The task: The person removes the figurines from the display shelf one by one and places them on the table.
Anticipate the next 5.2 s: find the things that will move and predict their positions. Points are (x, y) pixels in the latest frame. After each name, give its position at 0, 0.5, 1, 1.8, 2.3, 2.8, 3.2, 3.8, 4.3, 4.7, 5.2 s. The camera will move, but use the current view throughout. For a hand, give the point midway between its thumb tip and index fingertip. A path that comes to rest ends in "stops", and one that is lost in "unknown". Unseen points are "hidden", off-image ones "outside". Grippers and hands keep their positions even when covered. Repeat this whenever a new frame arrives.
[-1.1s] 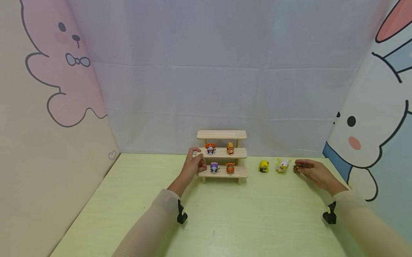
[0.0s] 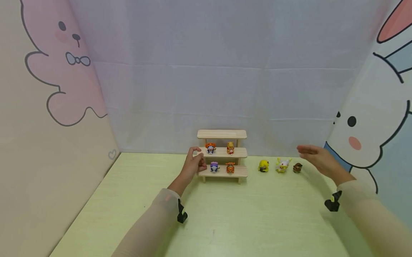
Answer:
yellow-headed orange figurine: (230, 148) (230, 148) (230, 148) (230, 148) (230, 148) (230, 148) (230, 148) (230, 148) (231, 148) (233, 149) (239, 152)
right hand: (297, 149) (286, 145) (270, 145) (251, 147) (239, 147) (232, 145) (228, 146) (228, 145) (229, 145) (232, 146) (238, 149)

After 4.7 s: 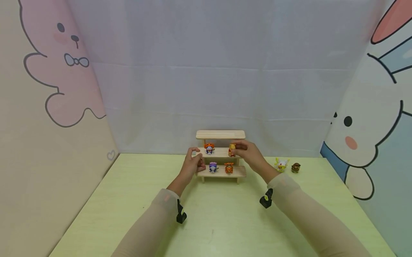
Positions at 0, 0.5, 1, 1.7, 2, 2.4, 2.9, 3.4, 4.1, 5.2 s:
yellow-headed orange figurine: (232, 150) (238, 152) (246, 154) (256, 162) (259, 165) (261, 169) (262, 173) (263, 176) stops
right hand: (231, 146) (237, 149) (244, 151) (255, 158) (258, 161) (261, 166) (262, 170) (261, 173) (261, 175) (263, 163)

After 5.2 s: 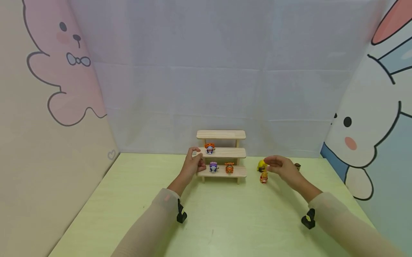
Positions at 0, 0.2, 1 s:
right hand: (264, 163) (261, 161) (240, 153)

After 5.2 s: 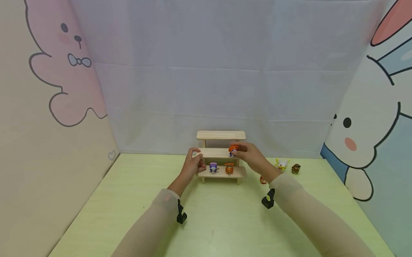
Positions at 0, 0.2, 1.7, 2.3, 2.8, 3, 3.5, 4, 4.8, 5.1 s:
red-haired white figurine: (233, 151) (236, 150) (265, 161) (274, 167) (279, 172) (279, 174) (281, 178) stops
right hand: (231, 148) (235, 149) (263, 158) (272, 164) (277, 170) (277, 173) (279, 176) stops

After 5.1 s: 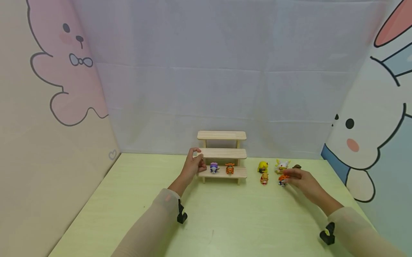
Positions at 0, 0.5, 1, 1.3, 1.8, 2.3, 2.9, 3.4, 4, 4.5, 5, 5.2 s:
orange tiger figurine: (230, 168) (230, 168) (230, 168) (230, 168) (230, 168) (230, 168) (230, 168) (230, 168) (230, 169) (237, 169) (245, 171) (249, 169)
right hand: (282, 176) (283, 173) (281, 166) (273, 164) (259, 164) (246, 166) (234, 166) (228, 166) (227, 167) (235, 167) (243, 167) (248, 167)

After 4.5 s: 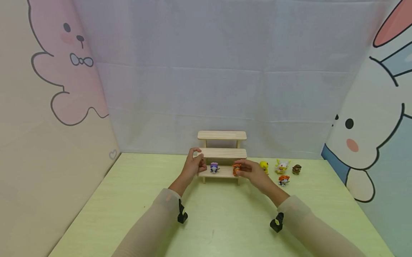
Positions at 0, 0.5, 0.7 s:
orange tiger figurine: (237, 169) (245, 171) (250, 169)
right hand: (235, 167) (243, 167) (248, 166)

